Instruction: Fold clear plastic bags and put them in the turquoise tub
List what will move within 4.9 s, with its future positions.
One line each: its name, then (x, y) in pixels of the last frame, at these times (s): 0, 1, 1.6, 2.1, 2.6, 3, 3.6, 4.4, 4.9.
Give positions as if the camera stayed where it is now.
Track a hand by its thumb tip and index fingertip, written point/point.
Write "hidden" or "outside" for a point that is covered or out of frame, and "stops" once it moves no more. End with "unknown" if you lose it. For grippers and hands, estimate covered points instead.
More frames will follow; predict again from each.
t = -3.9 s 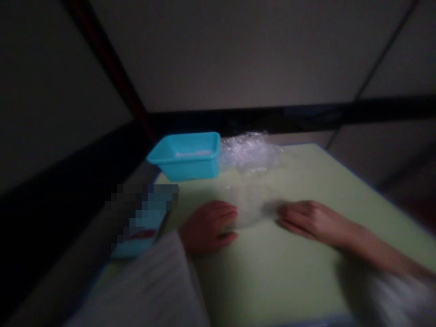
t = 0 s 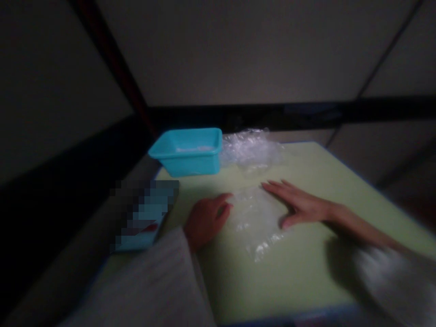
left hand: (229, 206)/(233, 197) (230, 207)/(233, 202) (231, 202)/(233, 198) (248, 211)/(252, 214) (236, 205)/(234, 207) (236, 208)/(235, 210) stops

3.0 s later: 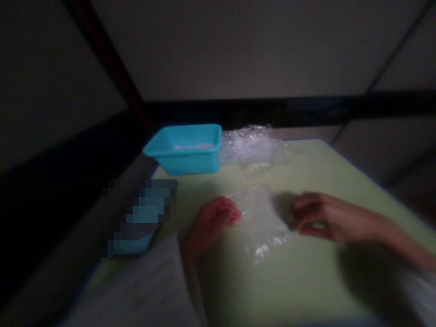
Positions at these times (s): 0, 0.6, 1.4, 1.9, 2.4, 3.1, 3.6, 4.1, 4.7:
clear plastic bag: (259, 222) (259, 222) (258, 220) (258, 220) (259, 220) (258, 222) (257, 221) (257, 222) (259, 211)
left hand: (236, 210)/(235, 212) (236, 210)/(233, 211) (236, 210)/(234, 211) (237, 211)/(234, 212) (237, 211)/(235, 212) (234, 209)/(233, 209) (230, 209)/(230, 208) (232, 217)/(237, 220) (269, 254)/(270, 233)
right hand: (300, 236)/(301, 240) (296, 234)/(311, 242) (300, 229)/(297, 233) (294, 227)/(291, 228) (297, 229)/(286, 231) (293, 233)/(283, 232) (294, 231)/(285, 228) (293, 236)/(284, 230) (288, 234)/(283, 232)

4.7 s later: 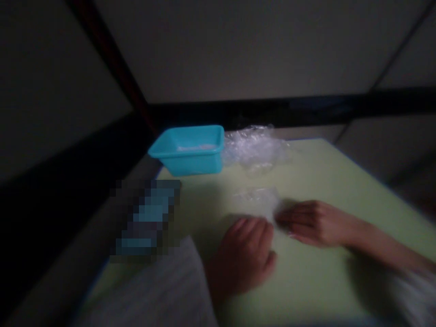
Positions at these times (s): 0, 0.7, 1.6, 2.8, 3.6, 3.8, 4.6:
clear plastic bag: (262, 211) (262, 220) (260, 201) (261, 217) stops
left hand: (272, 253)/(273, 232) (241, 233)/(245, 236) (238, 217)/(239, 203) (241, 207)/(241, 207) (232, 205)/(235, 206) stops
right hand: (290, 234)/(285, 231) (294, 236)/(289, 231) (280, 193)/(290, 202) (277, 206)/(284, 208) (280, 203)/(275, 193) stops

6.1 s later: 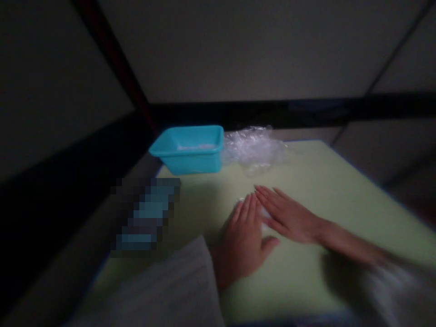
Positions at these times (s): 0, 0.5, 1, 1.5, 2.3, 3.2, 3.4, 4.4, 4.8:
clear plastic bag: (262, 215) (257, 219) (259, 217) (261, 211) (251, 205) (249, 204) (248, 204) (252, 215) (252, 216)
left hand: (279, 241)/(262, 205) (265, 244)/(252, 210) (252, 242)/(251, 208) (229, 220)/(237, 194) (265, 275)/(275, 233) (267, 284)/(273, 229) (269, 284)/(274, 230) (236, 222)/(240, 199) (236, 223)/(237, 195)
right hand: (262, 222)/(254, 196) (262, 222)/(254, 192) (271, 202)/(259, 189) (282, 194)/(278, 198) (281, 217)/(280, 219) (285, 229)/(279, 233) (284, 233)/(278, 238) (283, 236)/(299, 244) (283, 233)/(287, 241)

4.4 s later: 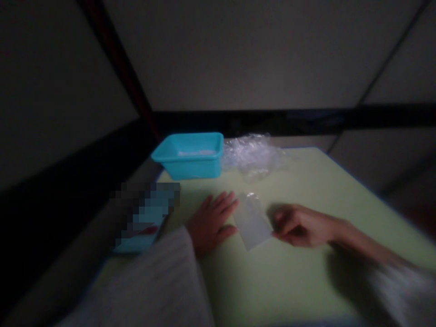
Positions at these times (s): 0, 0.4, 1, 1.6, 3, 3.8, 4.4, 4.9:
clear plastic bag: (251, 221) (250, 221) (253, 221) (254, 222) (252, 216) (248, 204) (241, 205) (241, 207)
left hand: (235, 228)/(239, 205) (235, 228)/(236, 201) (249, 247)/(251, 220) (247, 248)/(249, 221) (245, 229)/(248, 230) (237, 213)/(239, 204) (237, 213)/(231, 189) (233, 210)/(233, 197)
right hand: (280, 242)/(297, 249) (281, 238)/(285, 246) (275, 236)/(277, 239) (274, 237)/(278, 241) (274, 237)/(262, 227) (255, 198)/(254, 187) (245, 233)/(238, 201) (245, 237)/(240, 199)

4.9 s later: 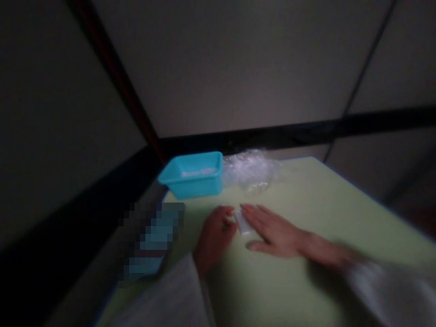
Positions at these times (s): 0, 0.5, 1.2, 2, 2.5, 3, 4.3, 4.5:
clear plastic bag: (245, 222) (251, 229) (254, 222) (251, 224) (252, 223) (248, 221) (248, 170) (244, 180)
turquoise plastic tub: (193, 174) (193, 174) (193, 174) (193, 174) (193, 174) (193, 174) (237, 191) (239, 193)
left hand: (237, 225)/(236, 212) (253, 241)/(251, 218) (253, 244)/(249, 217) (245, 231)/(248, 229) (245, 222)/(245, 227) (202, 192)/(201, 188) (213, 214)/(221, 204) (220, 213)/(223, 208)
right hand: (250, 253)/(243, 214) (249, 253)/(244, 213) (264, 245)/(251, 212) (265, 218)/(264, 222) (253, 219)/(258, 211) (248, 215)/(253, 210) (249, 169)/(247, 155) (249, 176)/(243, 163)

